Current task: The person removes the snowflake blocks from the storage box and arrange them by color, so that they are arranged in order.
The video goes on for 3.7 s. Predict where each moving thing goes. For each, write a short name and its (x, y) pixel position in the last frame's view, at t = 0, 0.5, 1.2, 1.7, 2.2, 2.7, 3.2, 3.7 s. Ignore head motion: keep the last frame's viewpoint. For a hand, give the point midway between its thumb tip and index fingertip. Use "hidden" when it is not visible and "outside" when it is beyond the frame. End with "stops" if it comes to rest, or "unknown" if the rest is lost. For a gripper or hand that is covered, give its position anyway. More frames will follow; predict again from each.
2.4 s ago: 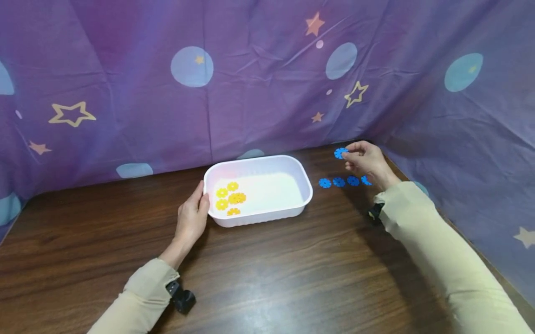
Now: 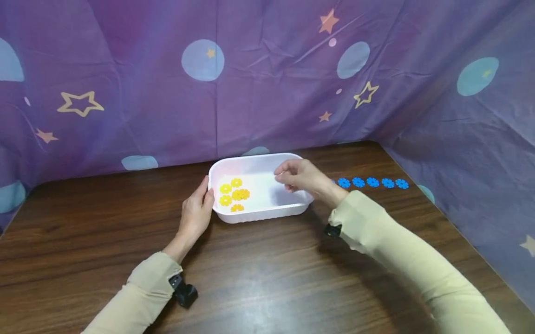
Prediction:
orange snowflake block: (237, 209) (237, 209) (236, 208) (236, 207) (263, 181) (330, 182) (333, 196) (333, 197)
right hand: (286, 177) (250, 205) (248, 206) (249, 205) (277, 180) (339, 181) (342, 195) (341, 190)

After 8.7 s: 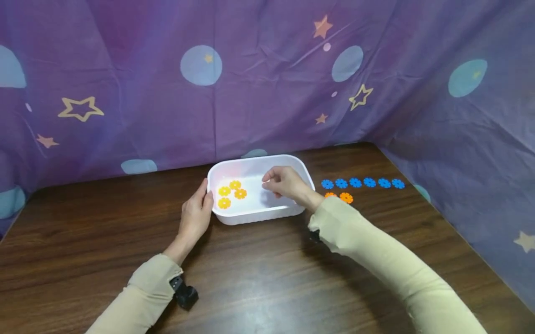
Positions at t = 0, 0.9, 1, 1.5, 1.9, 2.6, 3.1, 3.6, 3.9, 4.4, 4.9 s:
orange snowflake block: (240, 194) (240, 193) (240, 194) (241, 195) (244, 189) (308, 169) (348, 180) (362, 195) stops
right hand: (272, 184) (250, 193) (250, 194) (251, 193) (255, 187) (318, 169) (356, 179) (369, 194) (368, 196) (366, 191) (305, 178)

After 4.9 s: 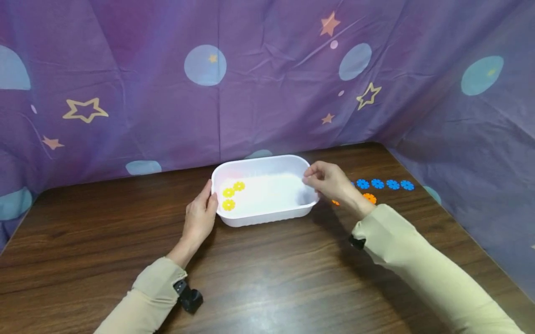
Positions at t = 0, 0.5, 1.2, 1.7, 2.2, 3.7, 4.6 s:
orange snowflake block: (228, 205) (228, 205) (228, 205) (229, 206) (232, 206) (385, 197) (384, 198)
right hand: (312, 180) (254, 198) (240, 203) (240, 205) (244, 200) (391, 195) (391, 197)

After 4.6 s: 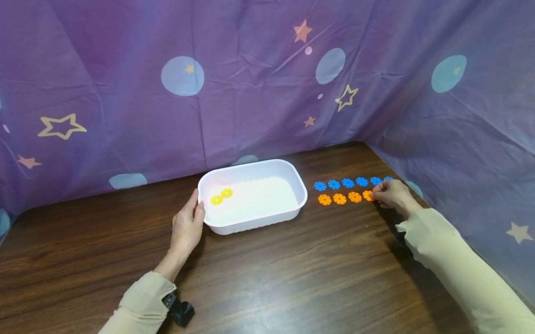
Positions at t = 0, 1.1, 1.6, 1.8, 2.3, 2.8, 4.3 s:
orange snowflake block: (227, 193) (227, 193) (227, 193) (225, 194) (226, 193) (227, 195) (274, 176)
right hand: (376, 194) (253, 185) (238, 192) (237, 193) (238, 194) (239, 195) (285, 175)

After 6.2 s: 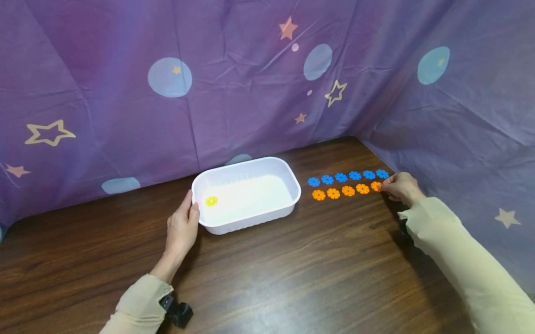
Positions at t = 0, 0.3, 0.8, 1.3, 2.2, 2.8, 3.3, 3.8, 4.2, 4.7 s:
orange snowflake block: (211, 200) (211, 200) (211, 200) (211, 200) (210, 201) (210, 201) (211, 201) (212, 202) (221, 197) (262, 179)
right hand: (385, 189) (379, 179) (301, 168) (247, 183) (222, 196) (223, 199) (224, 201) (223, 199) (232, 195) (273, 178)

